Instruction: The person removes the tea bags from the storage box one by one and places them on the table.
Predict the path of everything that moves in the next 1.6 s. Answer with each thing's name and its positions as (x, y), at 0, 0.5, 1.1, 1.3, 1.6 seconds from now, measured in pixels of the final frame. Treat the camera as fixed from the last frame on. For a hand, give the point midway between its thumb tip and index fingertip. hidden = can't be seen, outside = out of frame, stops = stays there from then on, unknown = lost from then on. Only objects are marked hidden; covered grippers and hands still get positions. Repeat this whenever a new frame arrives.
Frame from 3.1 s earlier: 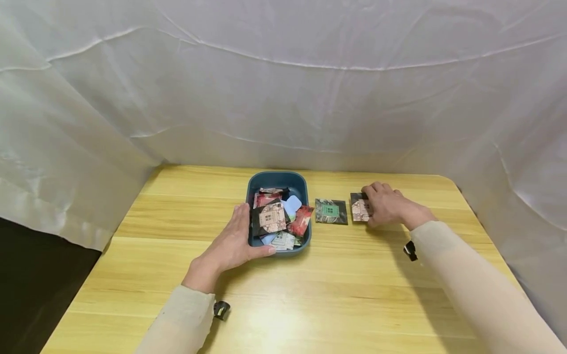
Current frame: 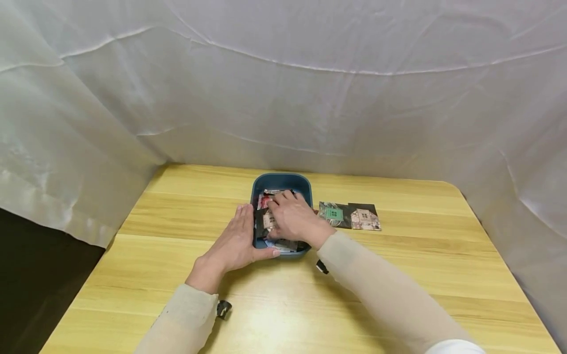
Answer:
black and beige tea bag: (268, 221) (269, 223) (271, 222) (273, 220) (284, 213)
right hand: (269, 219) (272, 222) (274, 222) (277, 218) (288, 213)

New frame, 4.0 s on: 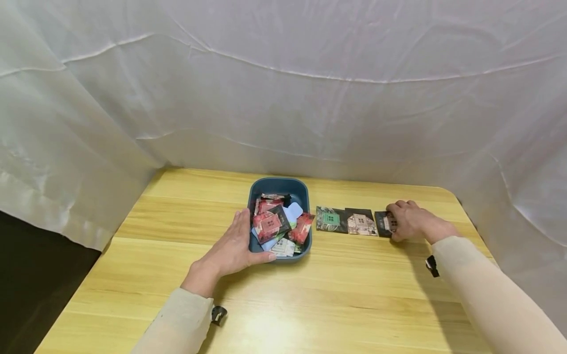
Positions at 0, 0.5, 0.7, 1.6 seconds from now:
right hand: (391, 222) (390, 223) (388, 222) (309, 204)

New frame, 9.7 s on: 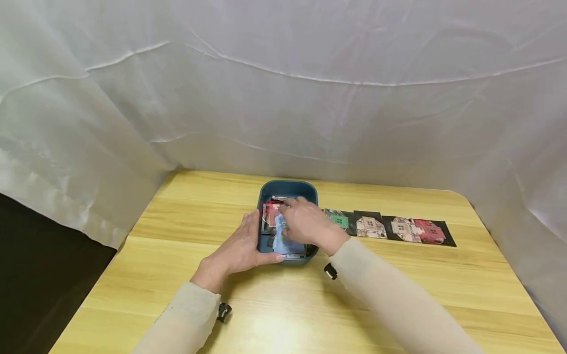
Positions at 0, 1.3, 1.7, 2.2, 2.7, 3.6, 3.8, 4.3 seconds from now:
light blue pouch: (282, 236) (279, 241) (279, 242) (280, 243) (282, 244) (299, 220) (303, 225) (327, 218)
right hand: (282, 222) (279, 233) (281, 234) (282, 234) (284, 234) (296, 225) (301, 228) (324, 223)

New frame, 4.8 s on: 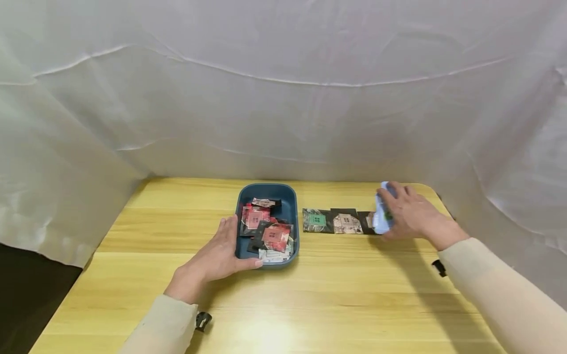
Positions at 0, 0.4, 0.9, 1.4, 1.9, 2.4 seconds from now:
light blue pouch: (384, 208) (433, 209) (431, 218) (430, 220) (431, 225) (434, 219)
right hand: (381, 213) (432, 215) (436, 222) (434, 222) (426, 212) (359, 200)

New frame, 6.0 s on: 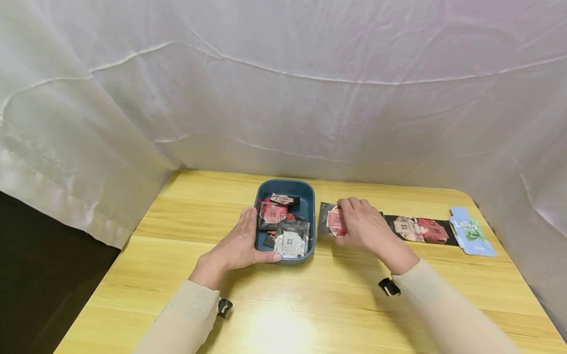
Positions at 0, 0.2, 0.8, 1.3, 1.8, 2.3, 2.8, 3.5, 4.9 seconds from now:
black and red tea bag: (332, 219) (339, 233) (341, 249) (338, 249) (339, 249) (344, 249) stops
black and white tea bag: (291, 240) (291, 240) (291, 240) (291, 240) (291, 240) (291, 240) (283, 243) (280, 239) (314, 222)
right hand: (340, 222) (346, 233) (347, 249) (343, 248) (343, 247) (322, 222) (292, 244) (288, 238) (321, 219)

